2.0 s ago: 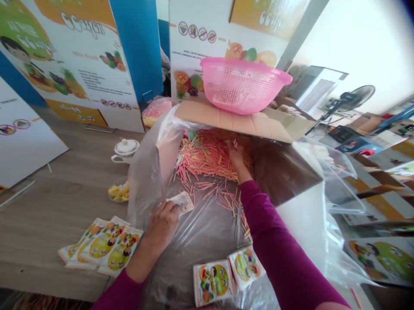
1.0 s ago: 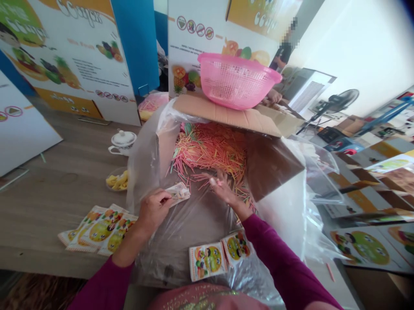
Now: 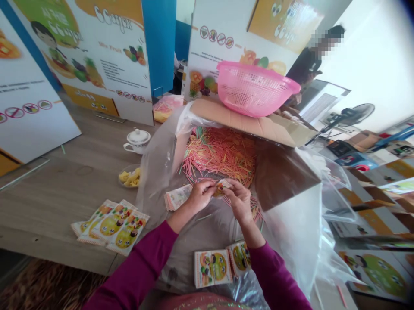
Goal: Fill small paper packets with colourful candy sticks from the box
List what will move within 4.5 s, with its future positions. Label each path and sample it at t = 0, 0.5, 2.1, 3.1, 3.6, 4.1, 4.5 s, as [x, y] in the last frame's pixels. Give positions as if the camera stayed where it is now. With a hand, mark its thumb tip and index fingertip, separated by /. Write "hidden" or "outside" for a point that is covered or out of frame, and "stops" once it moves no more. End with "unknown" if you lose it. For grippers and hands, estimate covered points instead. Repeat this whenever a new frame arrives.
fruit-print paper packet: [219, 189] [137, 230] [128, 232] stops
fruit-print paper packet: hidden hidden [184, 194] [189, 194] [202, 204] [207, 206] [205, 207]
bunch of candy sticks: hidden hidden [207, 146] [234, 187] [222, 199] stops
left hand: [220, 189]/[219, 190] [129, 229]/[132, 228] [176, 204]/[182, 204] [186, 199]/[185, 204] [208, 210]/[202, 211] [204, 209]/[203, 210] [202, 211]/[201, 212]
right hand: [222, 188]/[222, 180] [203, 202]/[199, 199] [206, 147]/[204, 147] [236, 173]/[217, 178] [217, 193]/[197, 200] [227, 184]/[219, 200] [231, 184]/[223, 201]

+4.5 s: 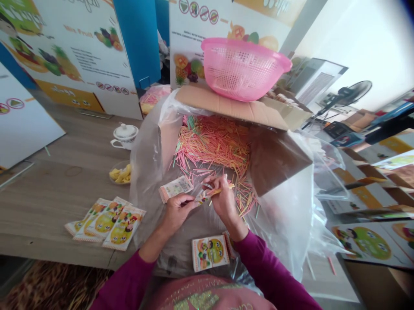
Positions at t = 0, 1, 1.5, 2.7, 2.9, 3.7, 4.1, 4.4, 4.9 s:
fruit-print paper packet: [200, 198] [182, 200] [187, 208] [192, 209] [193, 213] [185, 215] [180, 214] [179, 222] [129, 218]
left hand: [197, 202]/[197, 203] [179, 206]/[176, 202] [183, 212]/[181, 210] [196, 214]/[197, 209] [197, 218]/[198, 220] [186, 217]/[191, 217] [187, 222]/[186, 214] [183, 225]/[185, 219] [126, 214]/[130, 199]
right hand: [224, 173]/[216, 190] [210, 195]/[207, 196] [208, 181]/[206, 184] [198, 202]/[189, 200] [195, 208]/[185, 208] [187, 218]/[183, 213] [186, 216]/[187, 198] [182, 224]/[177, 225] [186, 228]/[182, 229]

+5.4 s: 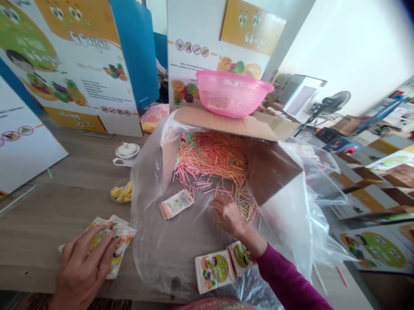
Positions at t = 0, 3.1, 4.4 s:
fruit-print paper packet: [119, 245] [108, 260] [108, 260]
fruit-print paper packet: hidden [182, 200] [190, 209]
left hand: [112, 241]/[117, 232] [173, 208]/[179, 208] [192, 218]/[188, 217]

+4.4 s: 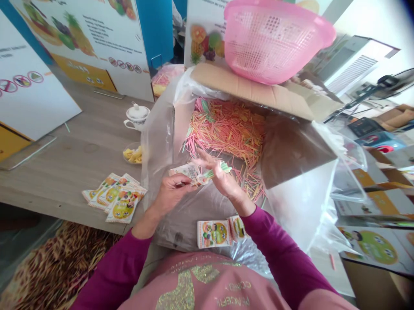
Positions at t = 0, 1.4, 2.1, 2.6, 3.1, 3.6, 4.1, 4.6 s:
fruit-print paper packet: [197, 179] hidden [132, 199] stops
fruit-print paper packet: hidden hidden [185, 172] [185, 172] [191, 170] [188, 172] [191, 174] [192, 183]
bunch of candy sticks: hidden hidden hidden [239, 162] [221, 180] [230, 167] [209, 166] [207, 173]
right hand: [215, 163]/[189, 164] [205, 108]/[203, 111] unknown

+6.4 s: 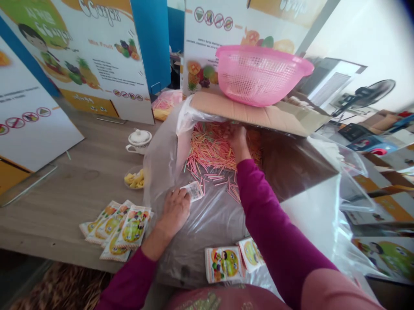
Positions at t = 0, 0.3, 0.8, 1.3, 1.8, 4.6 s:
fruit-print paper packet: [192, 192] [192, 192] [192, 192] [193, 190] [197, 193] [139, 225]
bunch of candy sticks: hidden [233, 157] [232, 162] [231, 169] [228, 181] hidden
left hand: [186, 203]/[190, 200] [186, 203]/[190, 201] [188, 200]/[191, 199] [183, 198]/[188, 200] [198, 202]/[191, 205] [189, 198]/[192, 199]

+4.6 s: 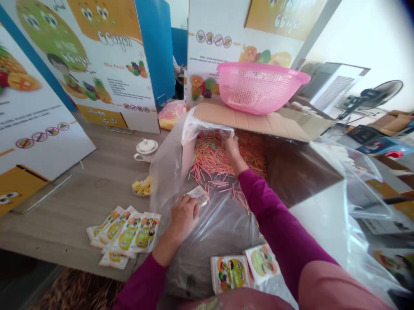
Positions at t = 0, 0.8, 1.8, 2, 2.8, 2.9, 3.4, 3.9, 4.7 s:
fruit-print paper packet: [197, 197] [198, 199] [151, 227] [148, 232] [143, 236] stops
bunch of candy sticks: hidden hidden hidden hidden hidden [227, 143] [230, 179] [233, 185] [222, 184]
left hand: [194, 205]/[197, 207] [198, 207]/[193, 211] [149, 229]/[153, 228] [136, 229]/[141, 217] [154, 232]/[160, 221] [180, 227]/[186, 222] [193, 209]/[198, 208] [193, 210]/[198, 206] [193, 212]/[198, 211]

